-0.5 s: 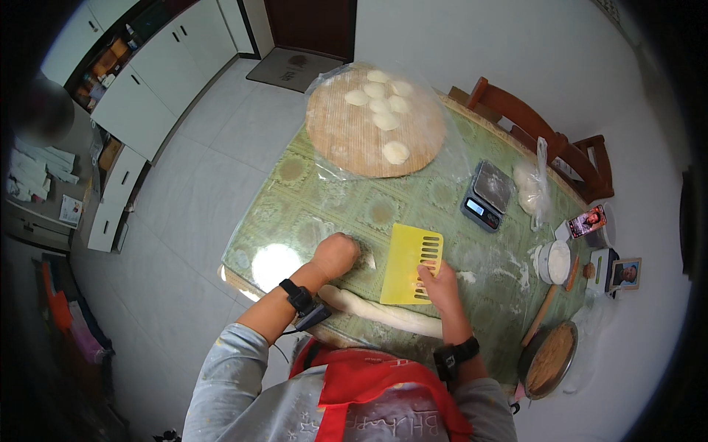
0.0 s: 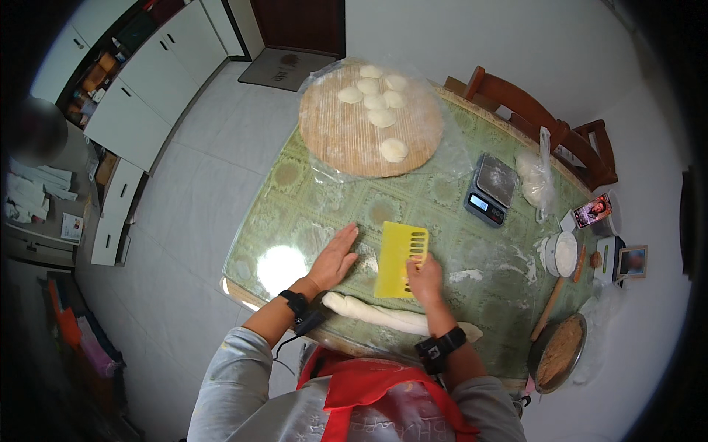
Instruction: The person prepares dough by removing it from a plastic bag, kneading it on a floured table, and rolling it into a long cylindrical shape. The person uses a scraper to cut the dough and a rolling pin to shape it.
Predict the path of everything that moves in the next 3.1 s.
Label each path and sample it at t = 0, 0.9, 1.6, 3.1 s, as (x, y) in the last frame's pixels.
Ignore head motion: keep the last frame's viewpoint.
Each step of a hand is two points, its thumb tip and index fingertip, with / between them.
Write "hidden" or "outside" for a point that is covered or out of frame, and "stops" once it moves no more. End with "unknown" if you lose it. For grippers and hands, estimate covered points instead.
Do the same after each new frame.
yellow plastic dough scraper: (400, 260) (344, 258) (276, 345) (215, 163)
left hand: (355, 255)/(357, 230) (288, 230)/(325, 209) (222, 373)/(235, 324) (114, 169)/(137, 161)
right hand: (410, 261)/(414, 258) (354, 261)/(356, 256) (287, 347)/(286, 340) (215, 169)/(218, 166)

